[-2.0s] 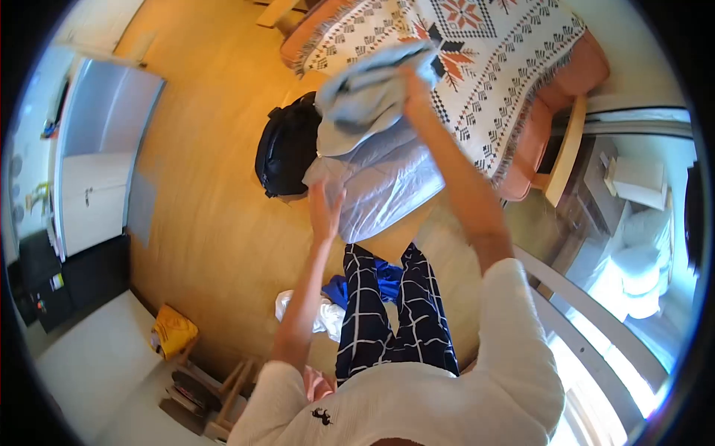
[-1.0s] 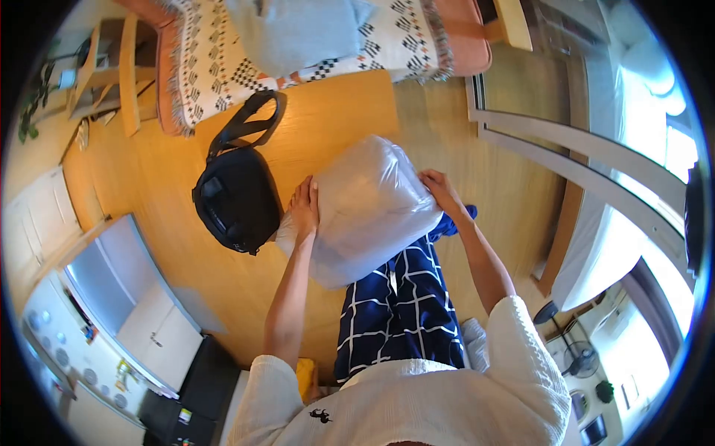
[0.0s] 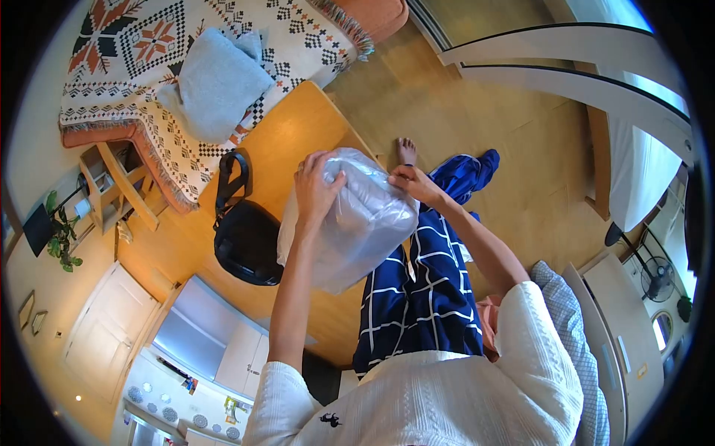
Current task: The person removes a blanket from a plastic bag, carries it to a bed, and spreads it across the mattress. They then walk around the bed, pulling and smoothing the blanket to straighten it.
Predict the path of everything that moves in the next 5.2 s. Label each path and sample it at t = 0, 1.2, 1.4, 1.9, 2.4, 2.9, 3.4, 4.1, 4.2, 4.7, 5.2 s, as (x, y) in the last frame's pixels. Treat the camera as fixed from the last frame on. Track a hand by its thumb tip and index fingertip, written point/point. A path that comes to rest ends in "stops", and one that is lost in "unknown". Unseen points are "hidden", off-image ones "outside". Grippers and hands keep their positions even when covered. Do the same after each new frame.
translucent plastic bag: (349, 219) (312, 345) (318, 355) (319, 363) (324, 381) (320, 373) (309, 346) (313, 356) (318, 354) (321, 359) (323, 351)
mauve quilted blanket: (346, 221) (308, 345) (314, 354) (317, 363) (322, 381) (315, 371) (303, 343) (310, 355) (316, 354) (318, 359) (321, 351)
left hand: (341, 174)/(333, 156) (297, 300)/(296, 297) (307, 296)/(306, 292) (296, 318)/(297, 314) (303, 325)/(306, 324) (314, 329)/(313, 329) (309, 338)/(304, 335) (305, 329)/(290, 310) (308, 328)/(293, 311) (310, 328)/(295, 309) (286, 288)/(289, 273)
right hand: (391, 180)/(393, 181) (313, 320)/(329, 314) (323, 315)/(335, 315) (369, 332)/(369, 326) (335, 326)/(341, 318) (304, 299)/(297, 290) (300, 298)/(300, 290) (302, 297)/(299, 290) (309, 287)/(306, 281) (307, 288)/(306, 282) (312, 287)/(318, 277)

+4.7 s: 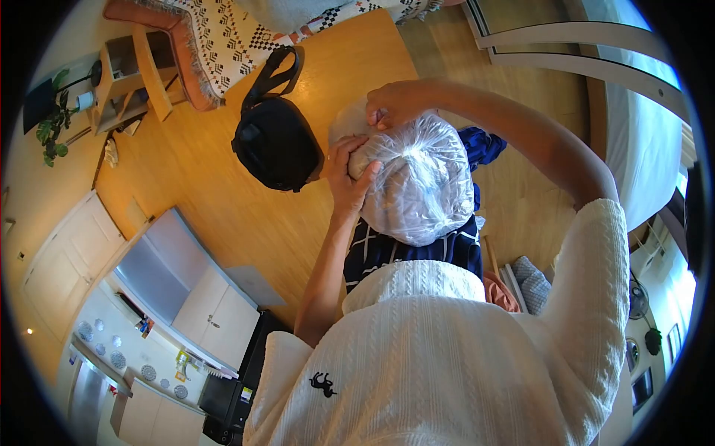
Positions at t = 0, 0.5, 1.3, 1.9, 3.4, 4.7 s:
translucent plastic bag: (408, 175) (406, 173) (405, 173) (408, 174) (414, 172) (392, 180)
left hand: (381, 161)/(366, 141) (356, 126)/(358, 117) (369, 124)/(378, 115) (372, 124)/(383, 118) (399, 113)/(409, 107) (311, 136)/(306, 144)
right hand: (381, 127)/(378, 126) (380, 134)/(387, 128) (393, 121)/(387, 118) (396, 123)/(396, 122) (428, 126)/(428, 128) (425, 230)/(431, 218)

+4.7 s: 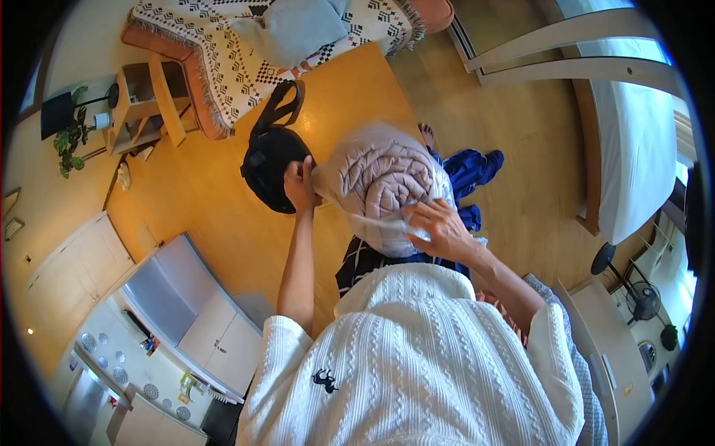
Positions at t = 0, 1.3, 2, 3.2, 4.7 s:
translucent plastic bag: (382, 196) (384, 171) (437, 210) (441, 198) (454, 243)
mauve quilted blanket: (387, 184) (337, 156) (415, 241) (379, 179) (379, 141)
left hand: (311, 161)/(307, 168) (318, 155)/(281, 141) (385, 267)/(363, 236) (322, 174)/(308, 184) (300, 133)/(298, 138)
right hand: (411, 238)/(417, 226) (393, 156)/(409, 134) (463, 192)/(466, 190) (471, 187)/(467, 177) (443, 273)/(452, 272)

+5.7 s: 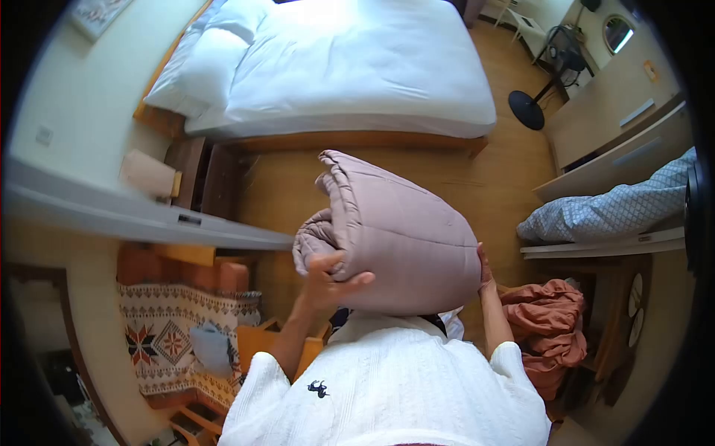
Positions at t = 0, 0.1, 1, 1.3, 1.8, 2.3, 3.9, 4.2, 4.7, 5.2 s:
mauve quilted blanket: (391, 240) (412, 212) (446, 49) (440, 76) (467, 51) (467, 62) (451, 22) (449, 28) (449, 2) outside
left hand: (371, 275)/(350, 275) (374, 222)/(349, 225) (435, 51)/(424, 42) (405, 92)/(387, 90) (490, 69)/(486, 70) (479, 56)/(475, 64) (468, 1)/(463, 7) (466, 7)/(468, 11) outside outside
right hand: (481, 244)/(461, 247) (492, 228)/(482, 227) (480, 108)/(479, 110) (522, 109)/(520, 109) (492, 63)/(494, 65) (522, 52)/(513, 50) outside/(469, 3) (465, 1)/(464, 8) outside outside

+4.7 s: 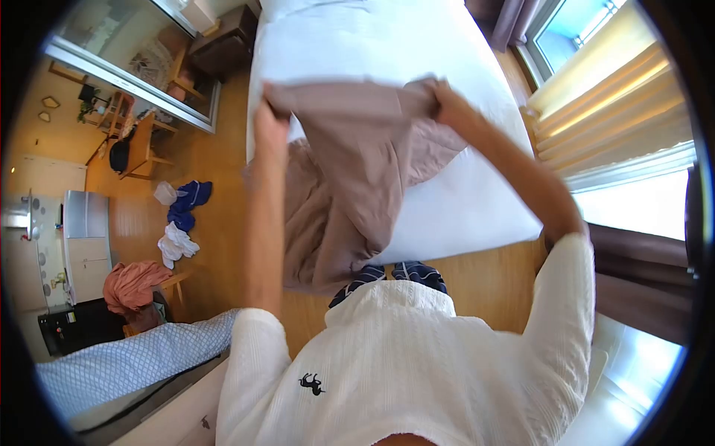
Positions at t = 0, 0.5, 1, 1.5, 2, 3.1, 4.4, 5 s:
mauve quilted blanket: (346, 167) (340, 14) (458, 145) (325, 34) (345, 200) outside outside (391, 95)
left hand: (259, 86)/(272, 84) outside (357, 178)/(358, 178) unknown

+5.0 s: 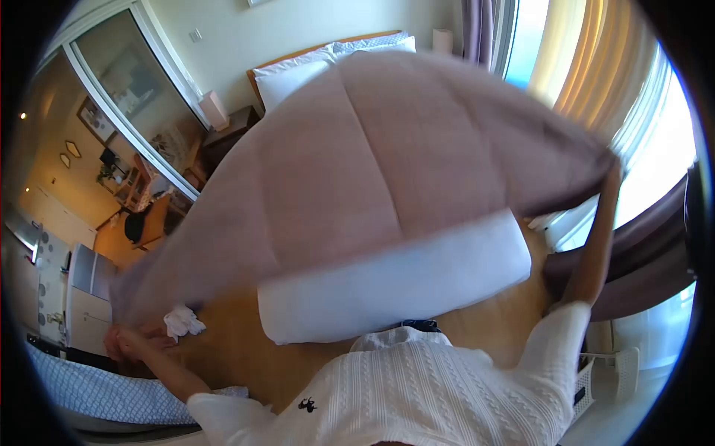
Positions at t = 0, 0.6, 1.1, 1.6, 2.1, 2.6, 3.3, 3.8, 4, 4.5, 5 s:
mauve quilted blanket: (363, 167) (397, 236) (383, 173) (352, 62) (388, 226) (381, 250) (345, 264) (328, 279) (326, 291) (379, 230) (379, 230)
left hand: (116, 284)/(122, 280) (280, 345)/(286, 347) unknown
right hand: (605, 160)/(606, 155) (535, 291)/(536, 297) unknown

